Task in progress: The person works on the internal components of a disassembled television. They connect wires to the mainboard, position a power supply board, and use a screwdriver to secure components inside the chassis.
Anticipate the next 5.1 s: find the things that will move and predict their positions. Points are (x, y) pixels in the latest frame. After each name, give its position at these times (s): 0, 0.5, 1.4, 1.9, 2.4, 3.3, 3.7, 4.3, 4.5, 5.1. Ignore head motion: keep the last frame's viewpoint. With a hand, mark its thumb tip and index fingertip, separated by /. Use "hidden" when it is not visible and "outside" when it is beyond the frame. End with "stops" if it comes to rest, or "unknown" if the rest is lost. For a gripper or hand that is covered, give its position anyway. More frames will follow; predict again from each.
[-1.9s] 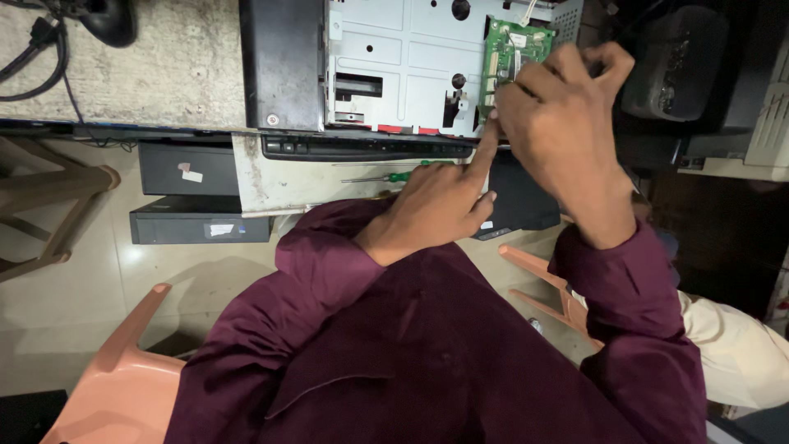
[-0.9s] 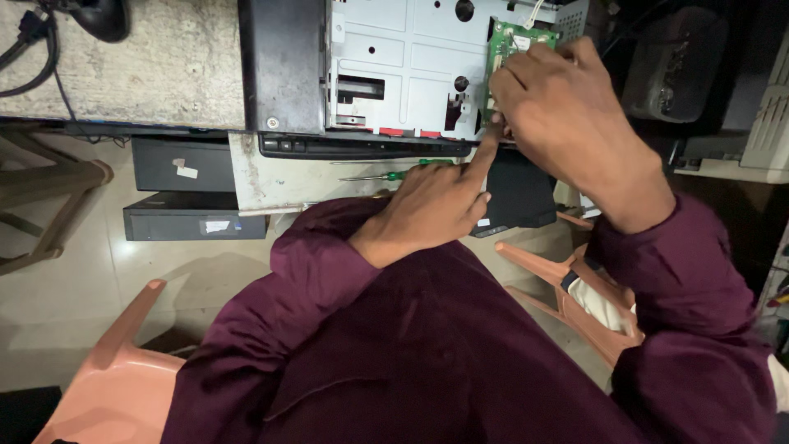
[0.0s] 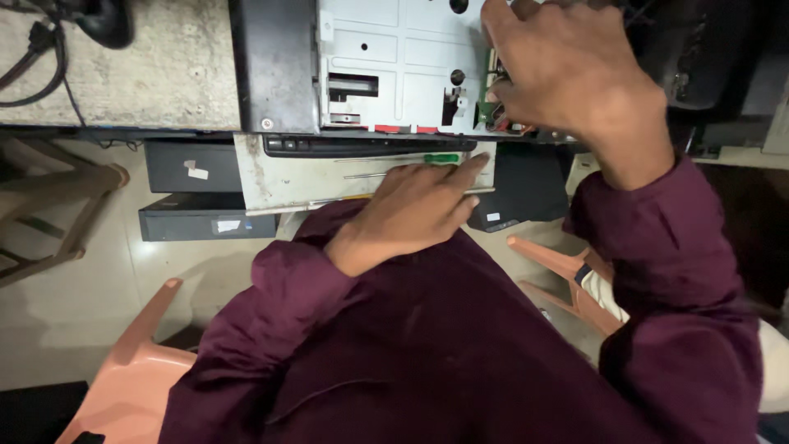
left hand: (473, 200)/(486, 146) (372, 182)/(378, 149) (279, 53)/(272, 35) (283, 58)/(284, 45) (285, 59)/(286, 50) (498, 75)/(510, 60) stops
right hand: (506, 84)/(504, 19) (594, 113)/(602, 105) (556, 132)/(565, 132) stops

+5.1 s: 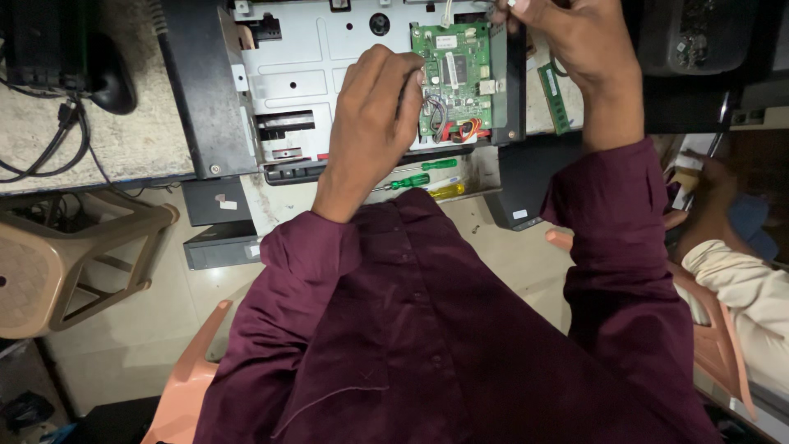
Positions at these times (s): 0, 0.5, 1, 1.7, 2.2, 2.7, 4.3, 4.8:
white wire bundle with connector: (448, 12) (448, 12) (448, 12) (448, 12) (457, 13) (461, 12) (463, 4) outside
thin dark wire with small white plug: (509, 4) (500, 24) (496, 29) (513, 25) (504, 37) (507, 37) (522, 24) (511, 39)
left hand: (414, 80)/(417, 66) (415, 79)/(417, 65) (415, 79)/(418, 65) (415, 70)/(419, 59) (455, 8)/(443, 20) outside/(446, 13) (449, 18)/(447, 28) (439, 14)/(439, 18)
right hand: (517, 5)/(514, 10) (511, 24)/(510, 32) (509, 34)/(504, 40) (520, 31)/(518, 38) (512, 43)/(514, 51) (511, 39)/(512, 49) (525, 25)/(524, 33) unknown

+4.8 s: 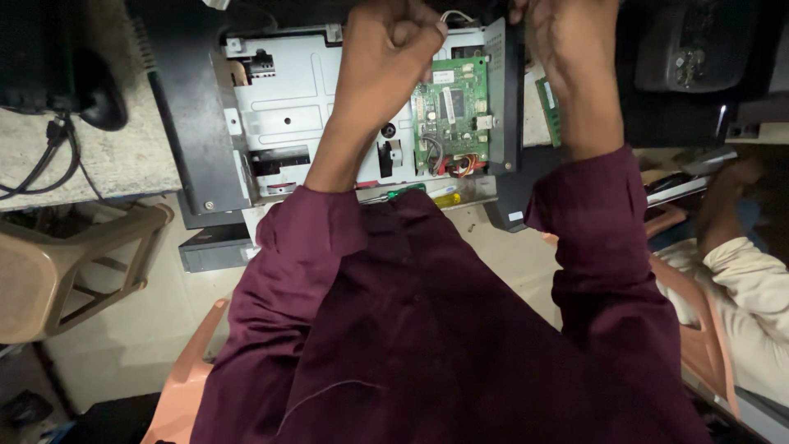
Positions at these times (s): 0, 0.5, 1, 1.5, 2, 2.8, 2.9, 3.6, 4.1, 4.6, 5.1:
thin dark wire with small white plug: (506, 53) (495, 68) (486, 81) (483, 83) (489, 83) hidden hidden hidden hidden hidden hidden
left hand: (437, 28)/(437, 32) (432, 16)/(428, 22) (432, 8)/(430, 17) (432, 13)/(430, 19) (421, 95)/(420, 62) outside/(375, 2) outside/(378, 7) (400, 49)/(397, 54) (401, 51)/(399, 52) (406, 22)/(402, 27) (408, 16)/(402, 25)

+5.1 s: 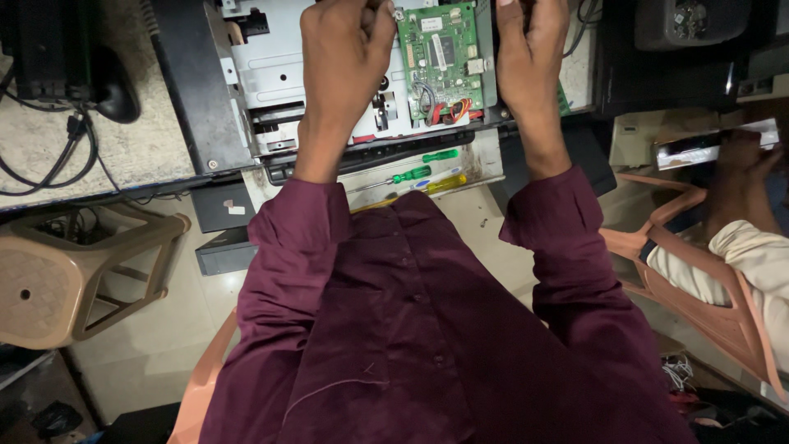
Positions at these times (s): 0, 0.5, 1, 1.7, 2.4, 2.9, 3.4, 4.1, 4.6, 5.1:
left hand: (389, 2)/(384, 12) (388, 6)/(385, 14) (387, 7)/(382, 15) (430, 10)/(421, 11) outside/(427, 6) (397, 5)/(385, 11) outside outside outside (440, 4)/outside

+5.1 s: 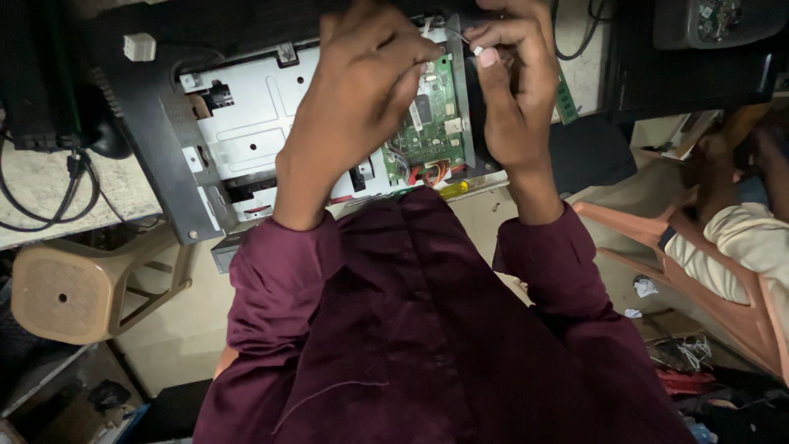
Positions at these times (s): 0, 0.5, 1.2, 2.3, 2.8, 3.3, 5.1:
thin dark wire with small white plug: (469, 42) (469, 41) (468, 41) (465, 41) (468, 12) outside (453, 37)
left hand: (408, 68)/(426, 58) (403, 84)/(426, 64) (412, 82)/(430, 62) unknown

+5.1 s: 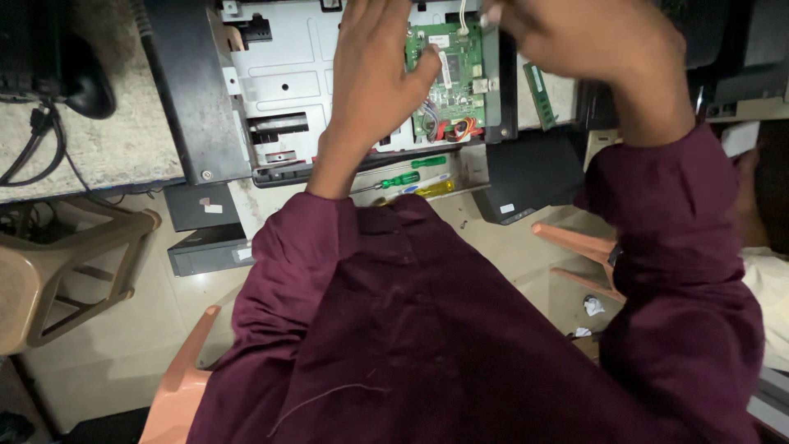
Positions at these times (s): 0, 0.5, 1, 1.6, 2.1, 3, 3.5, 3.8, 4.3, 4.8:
thin dark wire with small white plug: (485, 17) hidden hidden (451, 16) (461, 9) (440, 21) (429, 28) (431, 31) (433, 32) (424, 36)
left hand: (431, 46)/outside (384, 0)/(387, 11) (381, 1)/(381, 15) (396, 1)/(391, 2) (414, 20)/(412, 10) (419, 31)/(440, 18) (400, 73)/(402, 65) (396, 73)/(395, 65) stops
right hand: (509, 18)/(505, 20) outside/(544, 10) outside (472, 26)/(475, 10) (473, 11)/(475, 5) unknown

